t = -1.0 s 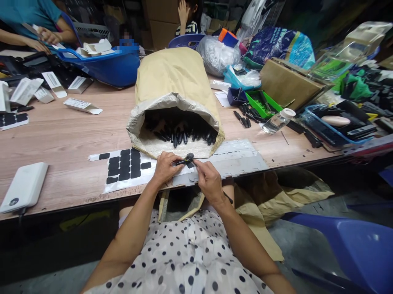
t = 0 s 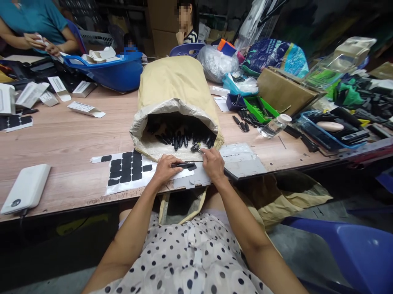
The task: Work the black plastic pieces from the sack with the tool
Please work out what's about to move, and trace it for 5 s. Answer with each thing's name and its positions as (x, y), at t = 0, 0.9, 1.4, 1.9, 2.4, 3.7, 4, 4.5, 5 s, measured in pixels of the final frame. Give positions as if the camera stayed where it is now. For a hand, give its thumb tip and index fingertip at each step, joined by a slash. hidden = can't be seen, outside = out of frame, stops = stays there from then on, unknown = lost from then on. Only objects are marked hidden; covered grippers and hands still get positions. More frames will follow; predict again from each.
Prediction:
black plastic piece: hidden hidden (161, 140) (182, 161) (184, 164) (186, 165) (185, 166) hidden hidden
left hand: (180, 167)/(183, 163) (186, 205)/(186, 208) (159, 142)/(163, 136) (179, 164)/(181, 158) (182, 168)/(183, 164) (183, 168)/(184, 165) (183, 169)/(184, 167) (180, 210)/(182, 212) (168, 143)/(171, 138)

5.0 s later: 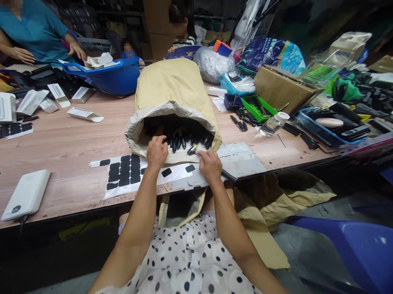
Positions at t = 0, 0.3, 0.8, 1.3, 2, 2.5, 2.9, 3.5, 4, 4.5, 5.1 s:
small mallet with black handle: (211, 164) (211, 164) (210, 163) (212, 176) (204, 180) (211, 163) (209, 163) (209, 163) (208, 163) (208, 162) (207, 173)
black plastic piece: hidden (163, 143) (182, 167) (182, 167) (180, 166) (180, 166) (181, 168) hidden hidden hidden hidden
black plastic piece: hidden hidden hidden hidden hidden hidden hidden hidden (174, 145) (181, 164) (181, 164)
left hand: (167, 146)/(170, 141) (163, 146)/(165, 143) (182, 171)/(182, 169) (181, 170)/(181, 168) (180, 170)/(180, 167) (181, 166)/(181, 168) (181, 169)/(181, 171) (179, 211)/(183, 212) (179, 148)/(174, 148) (178, 167)/(178, 165) (178, 168)/(179, 165)
right hand: (202, 158)/(196, 152) (202, 158)/(196, 152) (202, 157)/(197, 152) (203, 167)/(196, 161) (194, 171)/(186, 164) (201, 156)/(196, 151) (199, 157)/(195, 152) (199, 157)/(194, 152) (199, 157)/(194, 152) (198, 156)/(193, 152) (199, 164)/(191, 158)

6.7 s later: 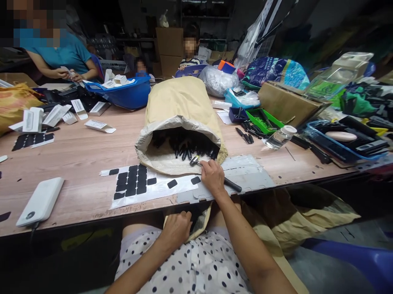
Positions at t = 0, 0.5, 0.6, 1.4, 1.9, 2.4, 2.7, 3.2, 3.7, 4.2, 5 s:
small mallet with black handle: (214, 174) (214, 175) (214, 175) (213, 174) (212, 173) (213, 173) (215, 174) (214, 192) (212, 191) (218, 177) (217, 177)
black plastic piece: hidden hidden hidden (172, 153) (168, 151) (187, 176) (187, 177) (189, 176) (188, 176) (189, 168) hidden
left hand: (190, 222)/(191, 226) (193, 164)/(193, 165) (179, 142)/(177, 139) (173, 156)/(174, 151) (170, 155)/(169, 147) (186, 178)/(187, 173) (188, 179)/(189, 177) (187, 179)/(189, 177) (188, 179)/(188, 177) (183, 168)/(186, 171) (189, 214)/(190, 220)
right hand: (204, 167)/(199, 163) (204, 168)/(199, 163) (204, 168)/(199, 163) (202, 167)/(198, 162) (202, 166)/(198, 162) (202, 166)/(199, 162) (205, 166)/(199, 161) (205, 181)/(196, 174) (202, 180)/(194, 172) (209, 169)/(203, 163) (208, 169)/(203, 163)

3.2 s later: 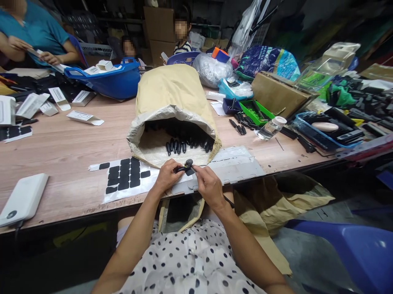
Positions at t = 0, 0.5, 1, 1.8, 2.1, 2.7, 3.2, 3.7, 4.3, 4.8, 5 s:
small mallet with black handle: (208, 182) (206, 181) (212, 168) (211, 168) (210, 168) (210, 167) (210, 167) (210, 167) (212, 173) (210, 183) (206, 186)
black plastic piece: (183, 168) (182, 168) (183, 160) hidden hidden hidden hidden hidden hidden hidden hidden
black plastic piece: (168, 149) (168, 149) (168, 149) (168, 149) (168, 149) (167, 146) (171, 159) (180, 162) (182, 170) stops
left hand: (182, 171)/(183, 169) (182, 171)/(182, 169) (177, 161)/(180, 163) (184, 204)/(186, 210) (184, 210)/(184, 213) (168, 146)/(166, 148) (176, 156)/(175, 155) (178, 166)/(179, 163) (182, 172)/(182, 170) stops
right hand: (199, 172)/(190, 165) (196, 171)/(188, 164) (203, 160)/(197, 155) (202, 161)/(197, 154) (202, 160)/(197, 154) (201, 160)/(196, 155) (201, 161)/(196, 154) (200, 160)/(196, 154) (203, 164)/(196, 156) (199, 173)/(191, 166) (195, 176)/(186, 169)

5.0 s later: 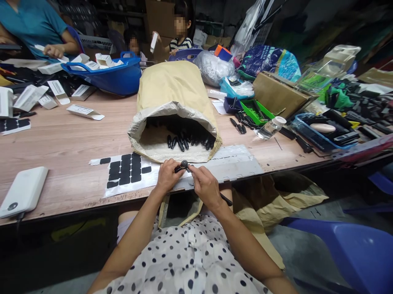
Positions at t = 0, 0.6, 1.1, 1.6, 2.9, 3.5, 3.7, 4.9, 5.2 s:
small mallet with black handle: (206, 183) (215, 167) (214, 168) (214, 168) (213, 170) (214, 164) (214, 160) stops
left hand: (182, 169)/(183, 168) (183, 170)/(183, 168) (183, 171)/(183, 169) (182, 172)/(182, 171) (179, 209)/(182, 207) (260, 271)/(240, 238) (257, 255)/(246, 240) (251, 257)/(246, 250) (256, 265)/(247, 249)
right hand: (195, 173)/(187, 165) (205, 160)/(200, 155) (204, 160)/(200, 155) (203, 160)/(202, 159) (203, 162)/(203, 162) (202, 157)/(202, 155) (203, 152)/(204, 153) stops

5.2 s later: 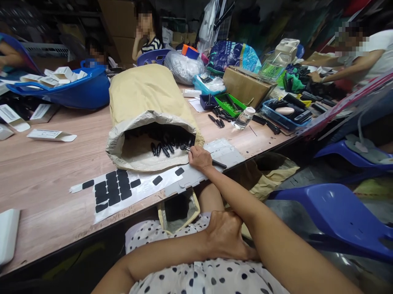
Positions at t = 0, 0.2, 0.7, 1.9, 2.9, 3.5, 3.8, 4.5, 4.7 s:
small mallet with black handle: (202, 156) (201, 157) (201, 163) (205, 165) (199, 176) (200, 166) stops
black plastic piece: hidden hidden (165, 155) (169, 175) (172, 174) (176, 180) hidden hidden hidden
left hand: (251, 244)/(243, 232) (247, 233)/(240, 230) (167, 156)/(169, 157) (170, 176)/(170, 174) (172, 176)/(171, 169) (177, 183)/(180, 182) (181, 213)/(184, 211) (163, 157)/(162, 154) (160, 154)/(158, 151)
right hand: (189, 152)/(190, 153) (188, 153)/(190, 154) (189, 158)/(190, 160) (197, 162)/(196, 162) (192, 172)/(183, 165) (194, 165)/(188, 160) stops

